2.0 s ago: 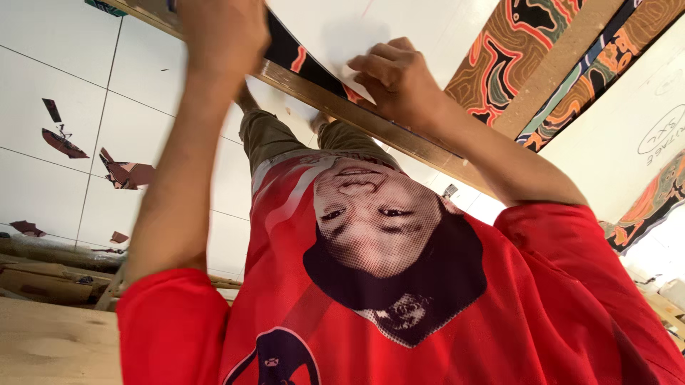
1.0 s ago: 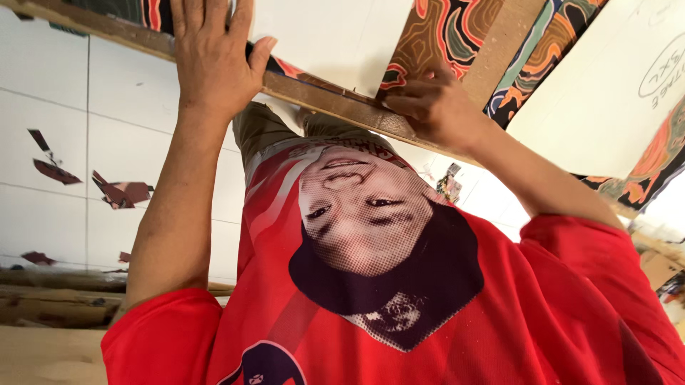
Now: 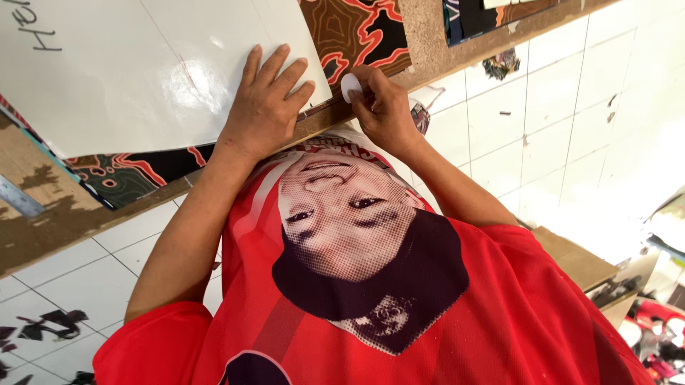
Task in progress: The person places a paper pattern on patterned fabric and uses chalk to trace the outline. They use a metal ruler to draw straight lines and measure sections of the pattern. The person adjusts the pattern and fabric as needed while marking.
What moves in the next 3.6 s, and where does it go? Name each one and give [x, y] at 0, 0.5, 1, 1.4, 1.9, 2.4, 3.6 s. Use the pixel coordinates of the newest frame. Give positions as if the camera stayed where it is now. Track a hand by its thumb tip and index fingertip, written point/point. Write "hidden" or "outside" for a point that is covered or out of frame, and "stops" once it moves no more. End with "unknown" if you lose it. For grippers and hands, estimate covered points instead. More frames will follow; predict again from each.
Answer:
white tailor's chalk: [350, 88] [337, 81] [405, 138] [119, 95] outside hidden hidden
left hand: [295, 98]/[307, 86] [305, 95]/[316, 80] [320, 107]/[333, 91] outside unknown
right hand: [350, 94]/[351, 74] [344, 88]/[341, 72] [410, 142]/[402, 127] [128, 100]/[114, 67] outside unknown

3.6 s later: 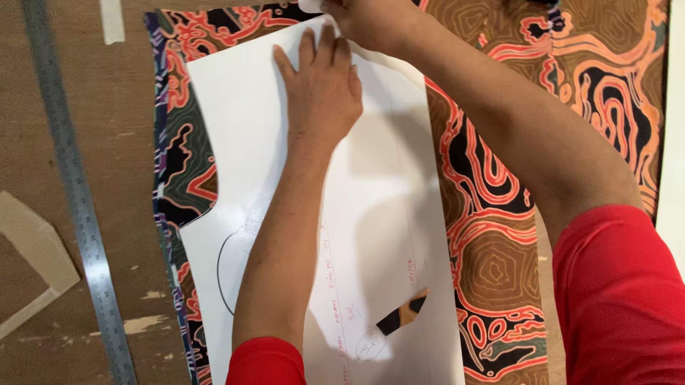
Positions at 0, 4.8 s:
white tailor's chalk: [310, 5] [399, 20]
left hand: [352, 70]/[338, 40] [353, 89]/[380, 63]
right hand: [319, 1]/[330, 3] [406, 23]/[416, 23]

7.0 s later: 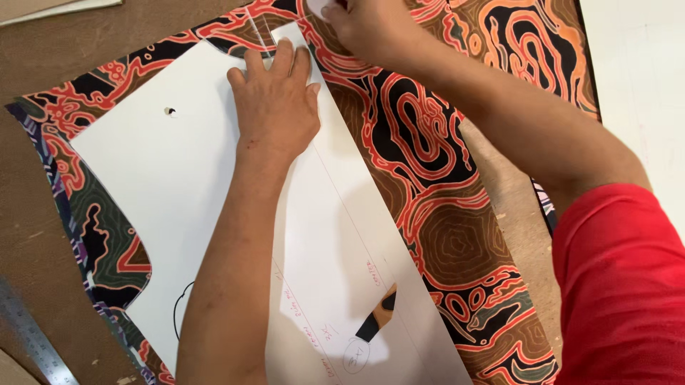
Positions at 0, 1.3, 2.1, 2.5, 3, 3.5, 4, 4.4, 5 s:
white tailor's chalk: [319, 7] [418, 3] outside outside hidden hidden hidden hidden hidden
long metal ruler: [32, 340] [32, 340] outside outside outside outside outside outside outside
left hand: [313, 86]/[301, 48] [308, 90]/[303, 48] outside outside outside outside outside outside outside
right hand: [328, 5]/[335, 4] [477, 57]/[473, 36] outside outside outside outside outside outside outside

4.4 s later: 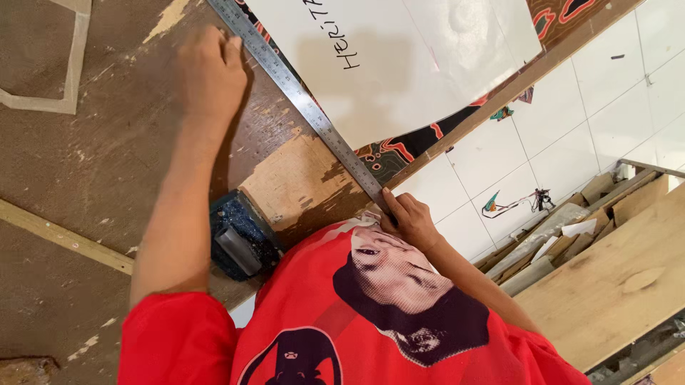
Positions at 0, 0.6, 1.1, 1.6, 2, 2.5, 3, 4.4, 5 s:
white tailor's chalk: hidden hidden hidden [431, 167] hidden hidden hidden hidden [378, 220]
long metal ruler: [298, 96] [318, 111] [320, 118] [300, 107] [258, 73] [181, 13] [212, 26] [331, 123] [340, 146]
left hand: [240, 43]/[227, 48] [217, 42]/[208, 48] [212, 39]/[204, 51] [230, 33]/outside [234, 27]/outside [231, 23]/outside [232, 25]/outside [298, 99]/[300, 59] [290, 111]/[284, 68]
right hand: [387, 212]/[385, 187] [384, 213]/[384, 190] [381, 213]/[383, 187] [421, 164]/[426, 161] [276, 5]/[292, 2] unknown

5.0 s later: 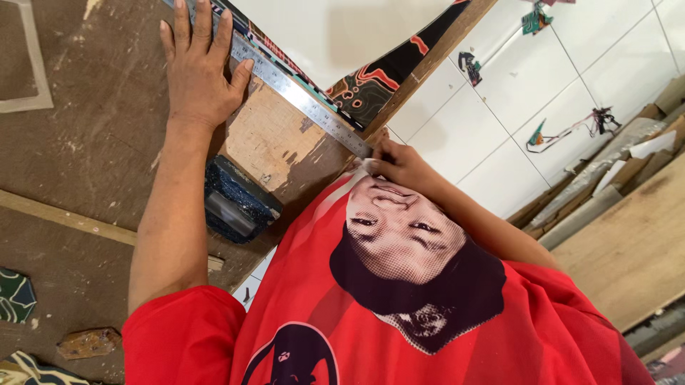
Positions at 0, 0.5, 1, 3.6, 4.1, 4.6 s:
white tailor's chalk: [369, 166] [398, 163] [522, 62] outside outside outside
long metal ruler: [280, 81] [203, 16] outside outside outside outside
left hand: [246, 61]/[226, 14] [197, 7]/outside outside unknown
right hand: [371, 166]/[379, 165] [405, 162]/[417, 162] [526, 61]/[533, 63] outside outside outside

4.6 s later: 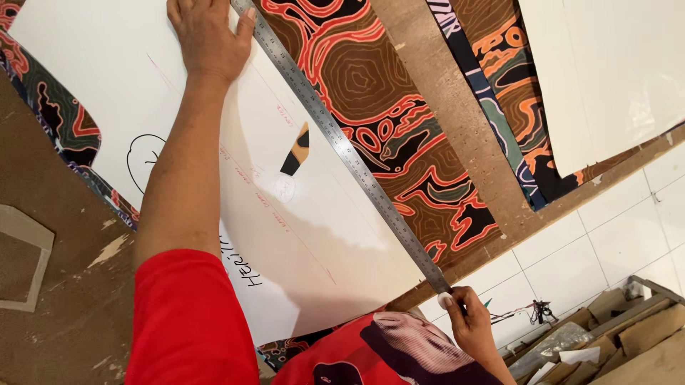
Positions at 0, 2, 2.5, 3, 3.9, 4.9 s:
white tailor's chalk: [444, 301] hidden hidden [369, 110] hidden [455, 306]
long metal ruler: [340, 144] [310, 92] [323, 114] [347, 152] [394, 212] [384, 194]
left hand: [244, 15]/outside [255, 6]/outside [253, 18]/outside [261, 12]/outside [388, 209]/[353, 153] [372, 208]/[346, 154]

